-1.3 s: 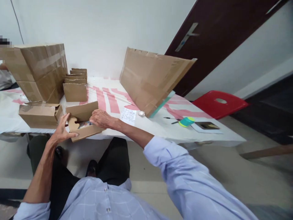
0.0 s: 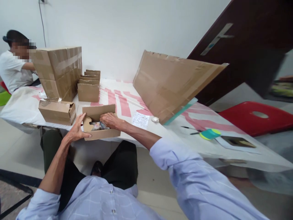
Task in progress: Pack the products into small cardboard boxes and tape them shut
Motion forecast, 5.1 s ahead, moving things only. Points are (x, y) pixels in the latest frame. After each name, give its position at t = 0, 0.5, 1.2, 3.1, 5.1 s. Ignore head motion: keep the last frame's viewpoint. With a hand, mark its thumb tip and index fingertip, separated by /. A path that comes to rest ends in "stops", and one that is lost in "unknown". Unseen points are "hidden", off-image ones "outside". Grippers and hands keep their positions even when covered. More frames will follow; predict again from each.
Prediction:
small cardboard box: (100, 123) (101, 122) (102, 120) (102, 120) (136, 117)
blue snack packet: (99, 126) (107, 109) (95, 108) (99, 92) (92, 105)
left hand: (92, 136)/(86, 113) (91, 125)/(85, 105) (91, 106)/(87, 102) (88, 89)/(82, 94) (86, 108)/(90, 103)
right hand: (103, 121)/(103, 123) (116, 102)/(115, 107) (111, 100)/(106, 96) (113, 89)/(114, 94) (148, 111)/(150, 117)

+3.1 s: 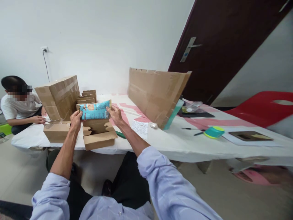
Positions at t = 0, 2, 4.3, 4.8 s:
small cardboard box: (99, 134) (134, 129) hidden (89, 108)
blue snack packet: (94, 111) (93, 121) hidden hidden
left hand: (84, 110)/(81, 114) (88, 125)/(91, 120) unknown
right hand: (104, 107)/(108, 110) (142, 121)/(146, 126) (119, 136)/(118, 133) (119, 136)/(118, 133)

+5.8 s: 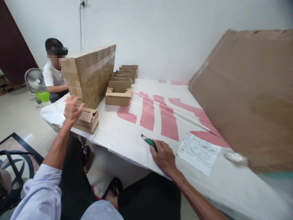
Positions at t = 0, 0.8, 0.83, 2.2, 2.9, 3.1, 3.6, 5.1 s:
small taped cardboard box: (85, 120) (98, 126) (98, 126) (115, 139) (120, 137) (120, 137) (121, 137) (126, 136)
green utility knife: (150, 142) (148, 137) (148, 137) hidden hidden hidden hidden hidden
left hand: (82, 104)/(81, 100) (88, 126)/(83, 116) (88, 126)/(84, 116) (119, 151)/(113, 126) (125, 152)/(118, 127) (126, 151)/(117, 127) (127, 152)/(119, 127) (129, 153)/(122, 126)
right hand: (151, 145)/(150, 141) (144, 135)/(142, 130) (142, 134)/(141, 130) (119, 129)/(117, 129) (122, 134)/(123, 135) (122, 134)/(123, 135) (122, 133)/(123, 133) (127, 133)/(127, 135)

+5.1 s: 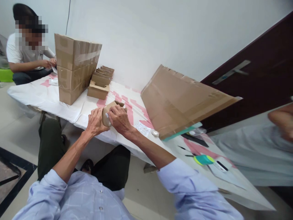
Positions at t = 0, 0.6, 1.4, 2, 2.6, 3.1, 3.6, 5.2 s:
small taped cardboard box: (108, 114) (110, 114) (111, 114) (110, 115) (110, 115) (110, 116) (110, 117) (95, 110)
left hand: (108, 128)/(105, 108) (109, 128)/(106, 109) (109, 128)/(106, 109) (109, 128)/(106, 109) (109, 128)/(106, 109) (109, 128)/(107, 109) (109, 129)/(107, 109) (90, 120)/(86, 108)
right hand: (109, 113)/(107, 116) (109, 113)/(108, 115) (111, 112)/(110, 114) (109, 112)/(108, 113) (108, 113)/(107, 115) (110, 112)/(108, 113) (110, 113)/(108, 113) (145, 128)/(145, 128)

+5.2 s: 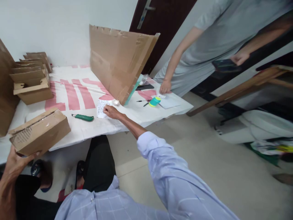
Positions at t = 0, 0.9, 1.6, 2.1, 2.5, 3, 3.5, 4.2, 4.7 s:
small taped cardboard box: (40, 133) (42, 132) (43, 132) (45, 140) (45, 144) (43, 158) (42, 163) stops
left hand: (39, 151)/(27, 138) (41, 150)/(28, 138) (41, 151)/(27, 140) (40, 159)/(30, 137) (36, 156)/(21, 137) (33, 171)/(26, 145) (35, 174)/(27, 150) (40, 172)/(30, 147) (43, 158)/(30, 137)

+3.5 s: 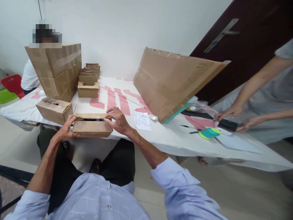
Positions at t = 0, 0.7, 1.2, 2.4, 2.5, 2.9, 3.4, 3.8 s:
small taped cardboard box: (92, 126) (92, 127) (94, 125) (95, 114) stops
strip of clear tape: hidden hidden hidden (122, 125) (123, 124) (124, 132) (121, 134) (117, 136)
left hand: (80, 135)/(80, 118) (83, 135)/(83, 116) (88, 127)/(86, 109) (122, 123)/(122, 115) (130, 124)/(127, 121) (126, 126)/(123, 129) (124, 132)/(120, 128) (122, 130)/(116, 133)
right hand: (105, 118)/(104, 119) (100, 118)/(98, 121) (102, 113)/(100, 117) (122, 124)/(126, 128) (120, 125)/(126, 131) (122, 131)/(124, 136) (118, 131)/(123, 137) (114, 134)/(116, 139)

